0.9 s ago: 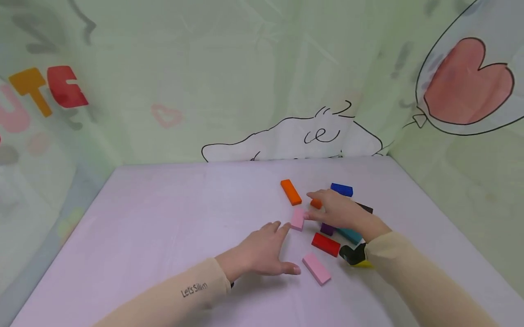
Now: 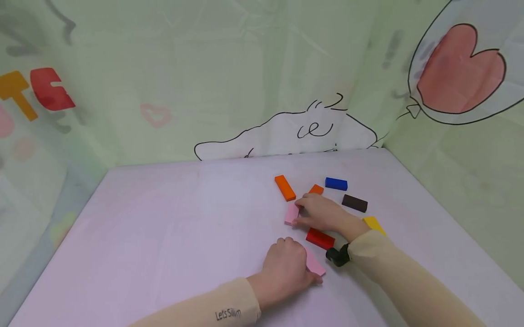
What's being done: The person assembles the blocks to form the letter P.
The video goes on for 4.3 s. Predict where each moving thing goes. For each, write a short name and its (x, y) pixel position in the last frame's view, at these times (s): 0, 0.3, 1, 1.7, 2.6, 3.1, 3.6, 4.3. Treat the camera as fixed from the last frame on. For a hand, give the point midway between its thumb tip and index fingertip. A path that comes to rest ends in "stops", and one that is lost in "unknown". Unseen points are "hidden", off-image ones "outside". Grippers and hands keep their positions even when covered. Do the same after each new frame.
long pink block: (314, 263) (315, 263) (311, 260) (301, 260) (300, 259) (300, 259) (295, 259) (260, 260)
short pink block: (292, 213) (291, 214) (292, 216) (294, 231) (293, 232) (293, 232) (290, 232) (258, 234)
left hand: (321, 273) (322, 274) (317, 268) (306, 269) (306, 269) (305, 266) (301, 262) (265, 265)
right hand: (306, 216) (305, 216) (306, 219) (308, 231) (309, 232) (309, 233) (305, 234) (275, 235)

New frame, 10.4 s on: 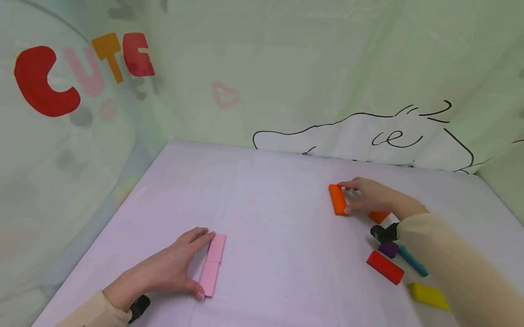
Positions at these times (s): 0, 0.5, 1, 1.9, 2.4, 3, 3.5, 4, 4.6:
long orange block: (337, 199) (322, 201) (295, 203) (244, 211) (228, 215) (224, 216) stops
right hand: (352, 199) (335, 200) (310, 203) (261, 210) (245, 213) (241, 214) stops

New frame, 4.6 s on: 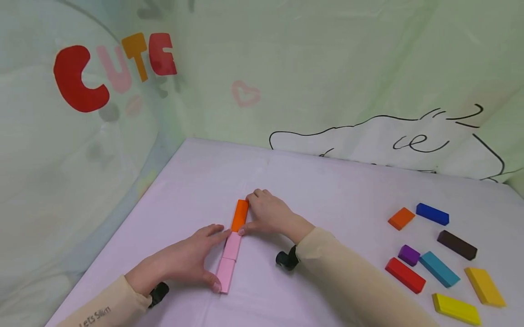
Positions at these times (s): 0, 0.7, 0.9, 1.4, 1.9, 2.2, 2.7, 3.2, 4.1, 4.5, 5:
short orange block: (401, 218) (401, 218) (401, 218) (401, 218) (401, 218) (401, 218) (401, 218) (401, 218) (405, 218) (403, 219) (379, 211)
left hand: (239, 256) (249, 221) stops
right hand: (256, 216) (256, 217) (256, 217) (256, 218) (265, 212) (294, 206) (361, 199) (409, 213) (420, 225) (419, 225) (394, 216)

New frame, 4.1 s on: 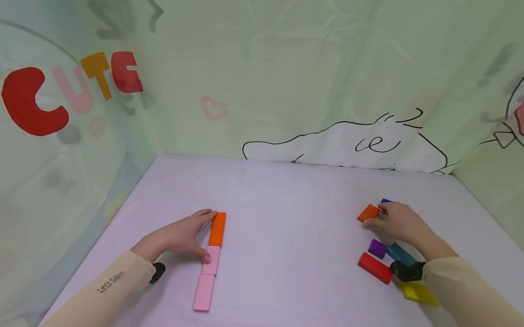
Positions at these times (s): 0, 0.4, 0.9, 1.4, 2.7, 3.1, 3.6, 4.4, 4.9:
short orange block: (368, 213) (367, 214) (345, 209) (328, 207) (274, 202) (261, 202) (246, 202) (227, 202) (221, 201)
right hand: (384, 219) (383, 219) (362, 213) (345, 210) (293, 204) (281, 203) (266, 203) (246, 202) (240, 202)

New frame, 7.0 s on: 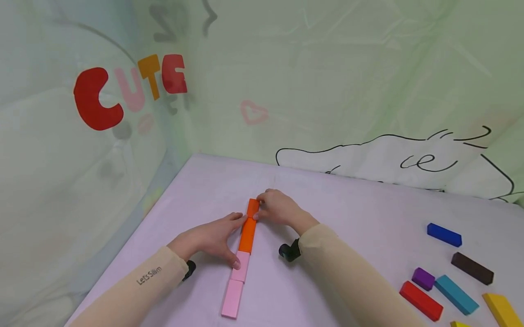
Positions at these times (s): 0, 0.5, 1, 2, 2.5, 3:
left hand: (258, 239) (258, 236) (260, 224) stops
right hand: (268, 209) (268, 210) (269, 210) (268, 210) (280, 211) (331, 213)

